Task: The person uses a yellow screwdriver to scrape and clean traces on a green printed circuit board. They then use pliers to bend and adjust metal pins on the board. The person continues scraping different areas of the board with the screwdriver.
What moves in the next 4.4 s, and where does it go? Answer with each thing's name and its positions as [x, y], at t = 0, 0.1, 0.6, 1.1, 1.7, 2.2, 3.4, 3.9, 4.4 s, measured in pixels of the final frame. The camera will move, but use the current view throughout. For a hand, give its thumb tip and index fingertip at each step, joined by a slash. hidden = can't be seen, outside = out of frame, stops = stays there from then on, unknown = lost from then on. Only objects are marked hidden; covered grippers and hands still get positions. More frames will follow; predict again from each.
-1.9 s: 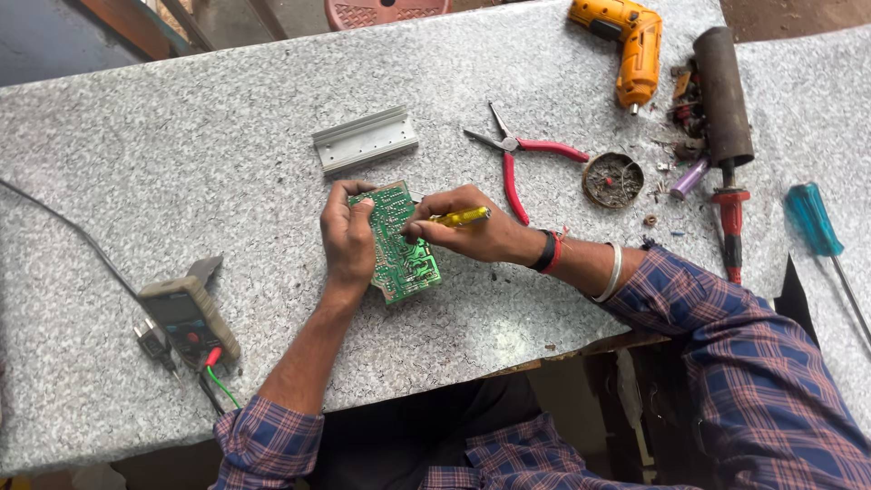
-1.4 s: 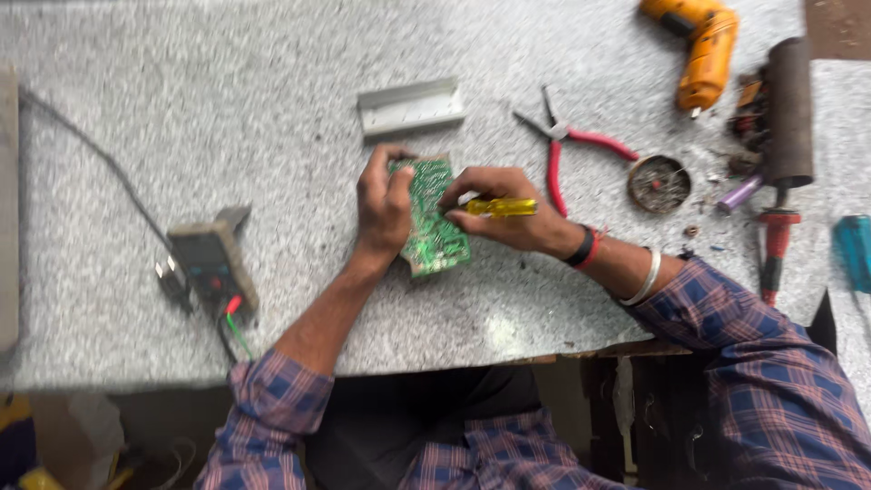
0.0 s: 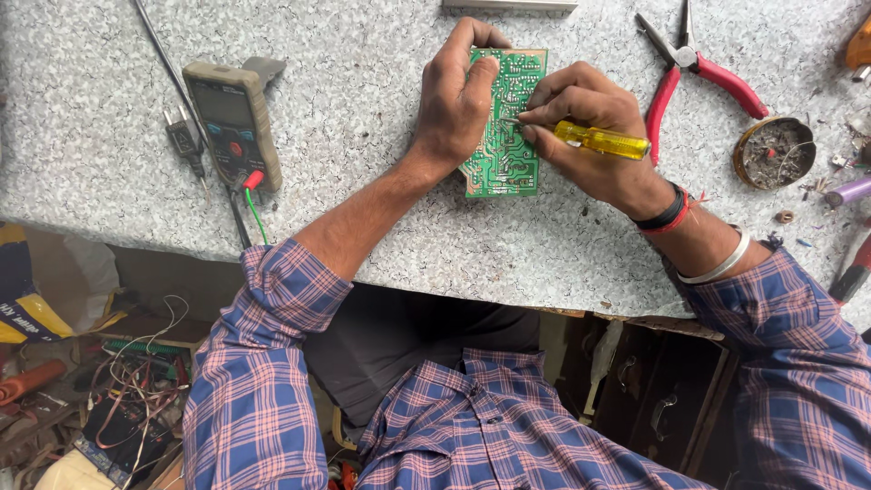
yellow screwdriver: [582, 136] [582, 136] [579, 138] [578, 137] [578, 130] [579, 127] [566, 130] stops

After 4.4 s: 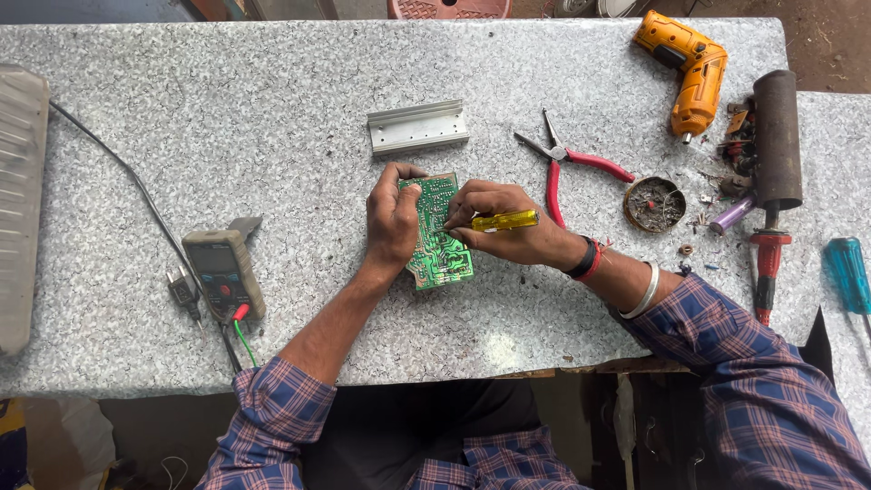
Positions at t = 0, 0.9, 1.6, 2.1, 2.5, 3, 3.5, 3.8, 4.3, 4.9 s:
green printed circuit board: [435, 231] [435, 233] [437, 233] [432, 223] [434, 201] [447, 198] [443, 207] [417, 182] [456, 201] [476, 234]
yellow screwdriver: [493, 222] [494, 219] [498, 221] [510, 200] [494, 199] [511, 183] [497, 191] [498, 185] [528, 170] [505, 192]
left hand: [414, 186]/[423, 180] [415, 188]/[424, 184] [417, 185]/[425, 182] [425, 184]/[416, 164] [445, 194]/[399, 132] [446, 197]/[426, 158] [439, 188]/[424, 157] [395, 163]/[389, 145] [437, 188]/[429, 176] [462, 228]/[446, 240]
right hand: [457, 239]/[457, 231] [456, 238]/[455, 226] [459, 241]/[467, 234] [461, 203]/[455, 182] [462, 199]/[459, 179] [474, 180]/[473, 160] [461, 197]/[459, 170] [463, 189]/[461, 169] [488, 164]/[487, 148] [468, 192]/[462, 167]

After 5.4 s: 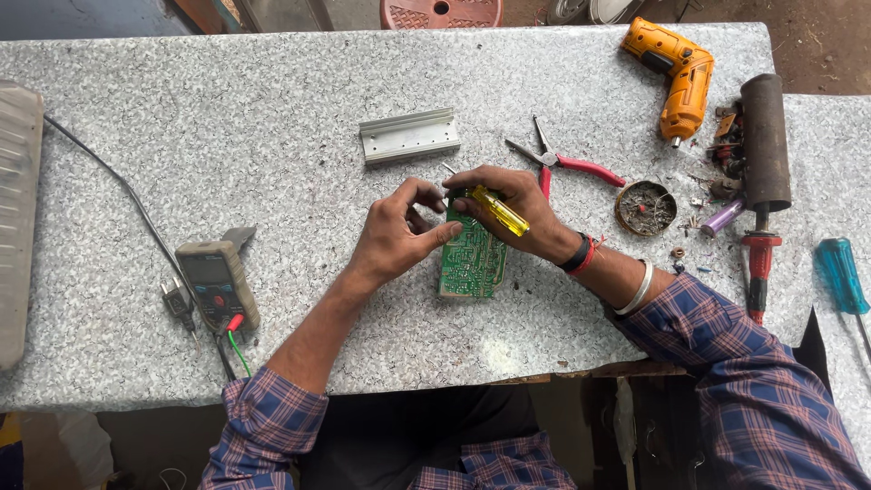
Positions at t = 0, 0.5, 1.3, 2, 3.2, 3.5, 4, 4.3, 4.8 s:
green printed circuit board: [474, 245] [458, 240] [445, 241] [441, 251] [432, 255] [433, 253] [434, 247] [435, 239] [438, 235]
left hand: [460, 229]/[440, 204] [442, 212]/[441, 190] [424, 190]/[421, 205] [424, 195]/[431, 197] [424, 196]/[431, 196] [421, 194]/[427, 196] [436, 207]/[433, 195] [427, 204]/[426, 189] [436, 203]/[432, 187]
right hand: [457, 208]/[448, 185] [467, 198]/[446, 167] [464, 202]/[461, 195] [458, 210]/[452, 204] [454, 215]/[447, 208] [455, 214]/[446, 206] [457, 211]/[447, 198] stops

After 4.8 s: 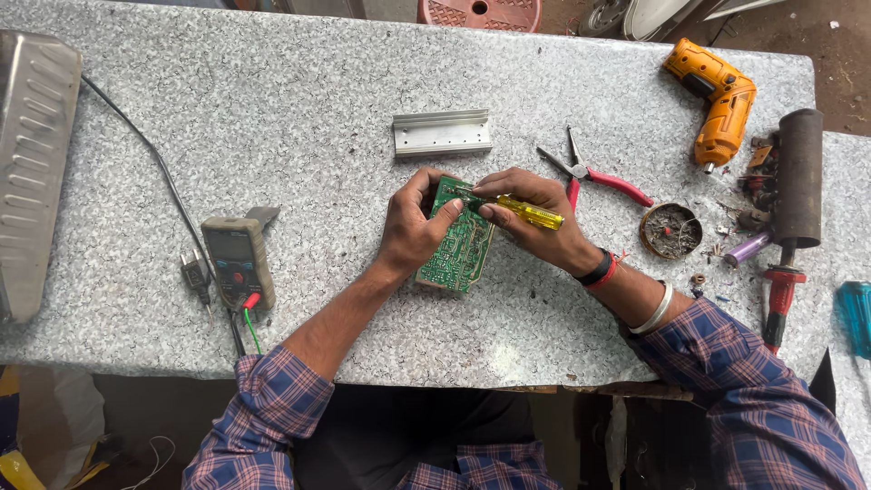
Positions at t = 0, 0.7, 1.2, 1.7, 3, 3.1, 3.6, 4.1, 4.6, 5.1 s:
green printed circuit board: [457, 235] [456, 232] [455, 235] [447, 223] [487, 223] [487, 224] [487, 225] [485, 226] [485, 221] [486, 246]
yellow screwdriver: [516, 207] [515, 206] [513, 211] [513, 205] [534, 207] [533, 208] [529, 216] [522, 224] [522, 214] [533, 207]
left hand: [458, 203]/[456, 187] [458, 197]/[453, 188] [450, 188]/[450, 190] [434, 176]/[435, 175] [471, 208]/[461, 203] [473, 209]/[462, 201] [472, 213]/[462, 203] [470, 213]/[460, 206] [453, 193]/[448, 202] [447, 225]/[458, 191]
right hand: [483, 213]/[476, 194] [481, 214]/[472, 197] [479, 218]/[472, 200] [481, 210]/[474, 193] [497, 205]/[497, 195] [495, 206]/[497, 195] [494, 207]/[497, 202] [488, 218]/[491, 208] [482, 209]/[490, 196] [510, 199]/[485, 204]

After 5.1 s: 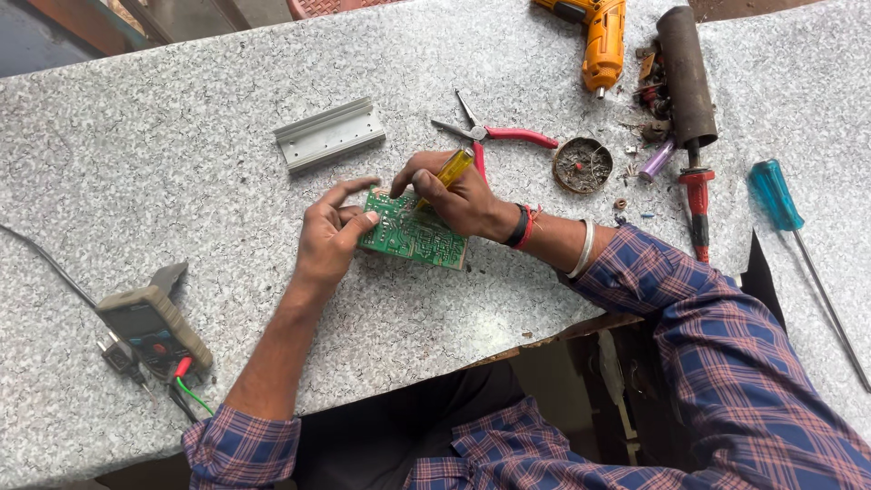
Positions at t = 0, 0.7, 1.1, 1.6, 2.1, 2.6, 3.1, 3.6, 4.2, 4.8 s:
green printed circuit board: [415, 229] [414, 215] [415, 211] [415, 193] [414, 194] [408, 198] stops
yellow screwdriver: [445, 178] [428, 189] [429, 185] [444, 180] [442, 181] [435, 180] [433, 197] [436, 189] stops
left hand: [372, 220]/[373, 182] [370, 215]/[365, 185] [373, 214]/[380, 187] [381, 208]/[381, 171] [379, 208]/[383, 172] [374, 207]/[379, 176] [377, 206]/[379, 176] [380, 199]/[381, 176] stops
right hand: [416, 178]/[399, 189] [402, 191]/[390, 179] [406, 189]/[396, 181] [418, 194]/[406, 185] [414, 196]/[403, 190] [405, 195]/[395, 189] [411, 215]/[395, 202] [410, 206]/[403, 195] stops

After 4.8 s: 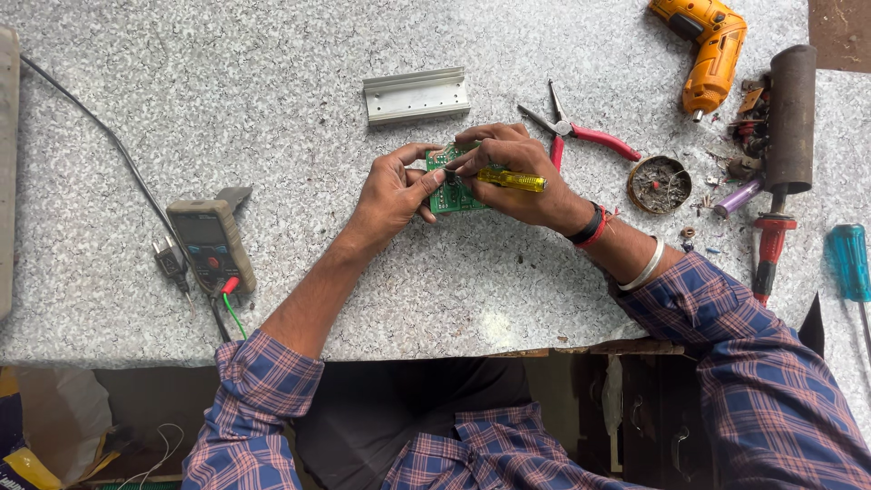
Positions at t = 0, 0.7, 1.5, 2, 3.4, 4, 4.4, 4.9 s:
yellow screwdriver: [499, 177] [499, 175] [517, 171] [513, 176] [503, 176] stops
left hand: [443, 173]/[447, 152] [443, 172]/[445, 153] [457, 187]/[455, 148] [456, 187]/[454, 149] [450, 184]/[449, 149] stops

